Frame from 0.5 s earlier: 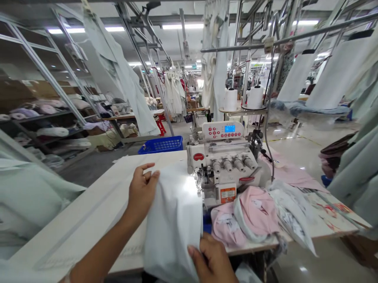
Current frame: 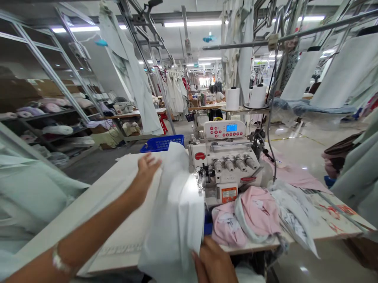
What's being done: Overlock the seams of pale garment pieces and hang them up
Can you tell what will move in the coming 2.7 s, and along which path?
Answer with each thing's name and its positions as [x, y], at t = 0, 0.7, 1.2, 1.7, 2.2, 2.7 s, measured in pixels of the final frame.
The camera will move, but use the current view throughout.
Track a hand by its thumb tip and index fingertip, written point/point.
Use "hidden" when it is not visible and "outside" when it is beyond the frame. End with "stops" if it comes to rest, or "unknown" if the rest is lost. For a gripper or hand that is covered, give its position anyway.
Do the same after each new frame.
pale mint garment: [174, 220] [166, 223] [182, 231] [188, 232] [187, 235] [191, 236]
left hand: [162, 161]/[158, 159] [166, 148]/[160, 146] [192, 188]/[194, 176] [195, 193]/[199, 195] [197, 196]/[202, 197] [199, 198]/[202, 196]
right hand: [195, 258]/[187, 262] [197, 231]/[203, 253] [205, 229]/[205, 247] [190, 227]/[191, 201] [201, 231]/[212, 201] [199, 234]/[213, 203]

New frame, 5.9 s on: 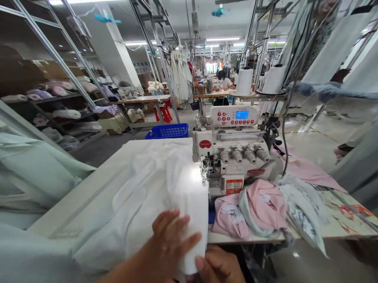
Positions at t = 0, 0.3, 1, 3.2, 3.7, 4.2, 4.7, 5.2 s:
pale mint garment: [151, 204] [140, 193] [151, 203] outside outside outside outside outside
left hand: [192, 282]/[199, 230] [191, 205]/[202, 201] [185, 160]/[198, 164] unknown

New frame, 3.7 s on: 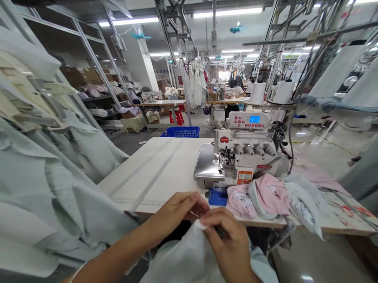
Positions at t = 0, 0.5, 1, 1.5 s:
pale mint garment: [186, 259] [195, 243] [196, 245] [191, 213]
left hand: [200, 192]/[206, 208] [199, 194]/[195, 199] [206, 210]/[209, 214] [205, 169]/[207, 178]
right hand: [206, 225]/[203, 229] [212, 218]/[205, 219] [206, 205]/[208, 212] [205, 216]/[204, 229]

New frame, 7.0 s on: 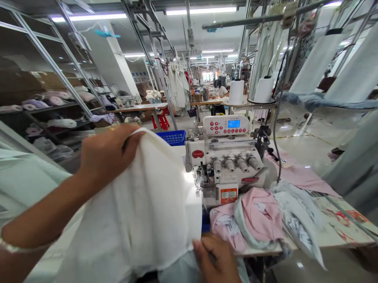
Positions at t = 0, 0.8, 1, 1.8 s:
pale mint garment: [145, 216] [141, 232] [154, 229] [155, 203]
left hand: [139, 135]/[139, 131] [120, 176]/[121, 182] [177, 177]/[184, 175] [196, 203]/[199, 202]
right hand: [196, 240]/[197, 263] [193, 241]/[201, 261] [192, 244]/[198, 264] [192, 244]/[193, 255]

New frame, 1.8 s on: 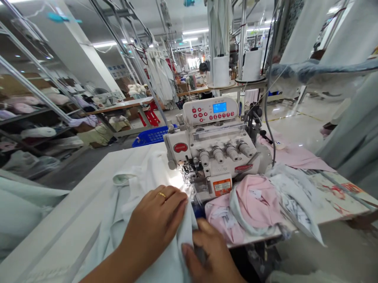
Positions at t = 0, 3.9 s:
pale mint garment: [133, 212] [120, 201]
left hand: [183, 204]/[187, 202] [170, 228]/[184, 209]
right hand: [184, 248]/[187, 259] [178, 229]/[170, 249]

